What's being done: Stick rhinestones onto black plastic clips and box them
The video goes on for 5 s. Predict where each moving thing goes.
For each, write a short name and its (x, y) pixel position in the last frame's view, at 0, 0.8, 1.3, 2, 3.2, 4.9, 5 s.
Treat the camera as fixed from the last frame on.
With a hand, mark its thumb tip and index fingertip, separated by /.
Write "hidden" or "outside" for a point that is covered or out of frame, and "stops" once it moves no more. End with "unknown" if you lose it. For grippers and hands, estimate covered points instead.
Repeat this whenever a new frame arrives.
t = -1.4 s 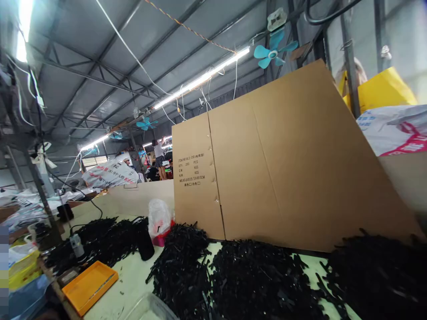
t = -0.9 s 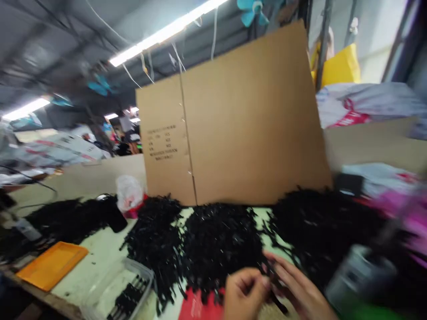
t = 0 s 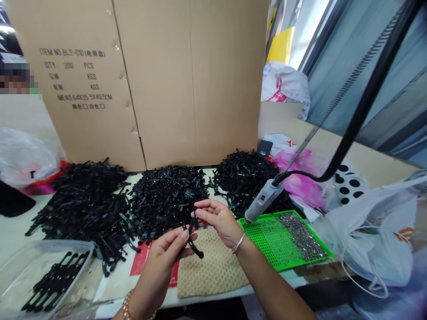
left hand: (189, 232)/(193, 228) (188, 234)/(191, 231) (198, 239)/(201, 241) (202, 238)/(203, 242) (201, 232)/(202, 232) unknown
right hand: (196, 211)/(195, 206) (191, 232)/(188, 216) (194, 223)/(192, 209) (197, 220)/(193, 209) (199, 223)/(197, 209) unknown

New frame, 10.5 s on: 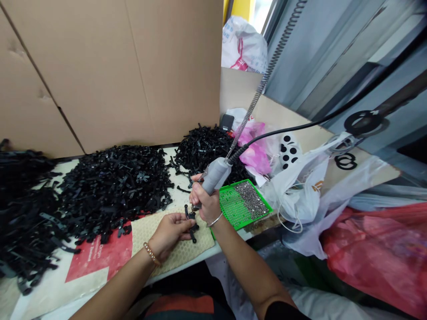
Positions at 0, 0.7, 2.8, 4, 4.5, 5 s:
gray electric screwdriver: (213, 179) (206, 181) (233, 162) (235, 172) (237, 173) (223, 187)
left hand: (200, 222)/(193, 224) (200, 222)/(193, 225) (192, 217)/(189, 219) (197, 222)/(193, 223) stops
right hand: (194, 184)/(193, 180) (187, 188)/(186, 184) (211, 156)/(208, 157) (221, 174)/(219, 174) (223, 173)/(221, 172) (204, 195)/(200, 191)

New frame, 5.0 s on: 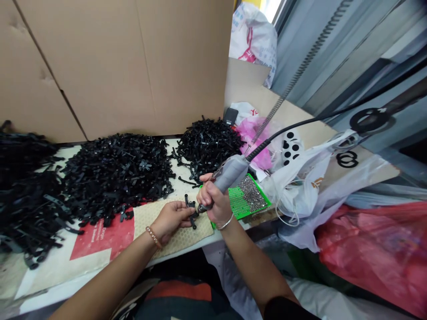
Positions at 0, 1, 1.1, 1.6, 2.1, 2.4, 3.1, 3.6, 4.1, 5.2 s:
gray electric screwdriver: (225, 177) (222, 179) (222, 180) (222, 180) (224, 180) (225, 181) (235, 178) (224, 182) (224, 183) (239, 173)
right hand: (206, 183)/(202, 180) (203, 186)/(200, 184) (203, 185)/(200, 183) (203, 186)/(200, 183) (204, 187)/(201, 184) (204, 187)/(201, 184) (215, 182)/(211, 180) (204, 187)/(200, 184) (204, 188)/(201, 184) (219, 178)/(218, 169)

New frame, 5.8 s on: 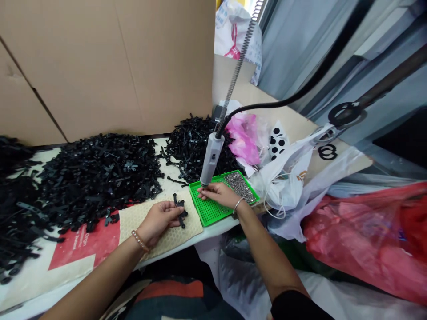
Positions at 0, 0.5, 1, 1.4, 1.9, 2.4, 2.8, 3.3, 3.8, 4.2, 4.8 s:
gray electric screwdriver: (211, 159) (221, 170) (194, 152) (194, 152) (194, 152) (194, 152) (194, 152) (194, 152) (189, 154) (223, 169) (228, 176)
right hand: (201, 192)/(198, 193) (204, 203)/(200, 198) (207, 198)/(199, 197) (213, 202)/(203, 198) (213, 204)/(203, 199) (217, 208)/(205, 203) (220, 201)/(210, 199) (218, 208)/(206, 202) (173, 174)/(190, 147) (205, 171)/(205, 165) (212, 176)/(209, 176)

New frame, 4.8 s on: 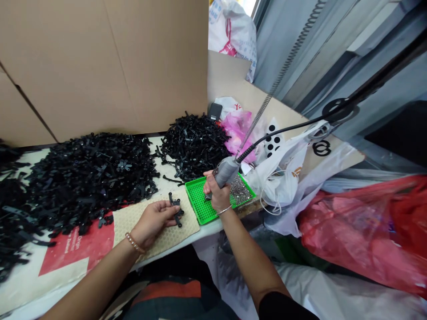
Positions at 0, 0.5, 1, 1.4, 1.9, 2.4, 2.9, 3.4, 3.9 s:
gray electric screwdriver: (223, 174) (223, 174) (221, 174) (218, 173) (206, 175) (206, 175) (205, 176) (201, 178) (191, 181)
right hand: (207, 175)/(205, 175) (206, 176)/(204, 176) (204, 177)/(204, 178) (207, 173)/(198, 173) (190, 177)/(185, 178) (189, 178)/(184, 180) (188, 179)/(184, 181) (181, 185)/(179, 185) (169, 199)/(169, 195)

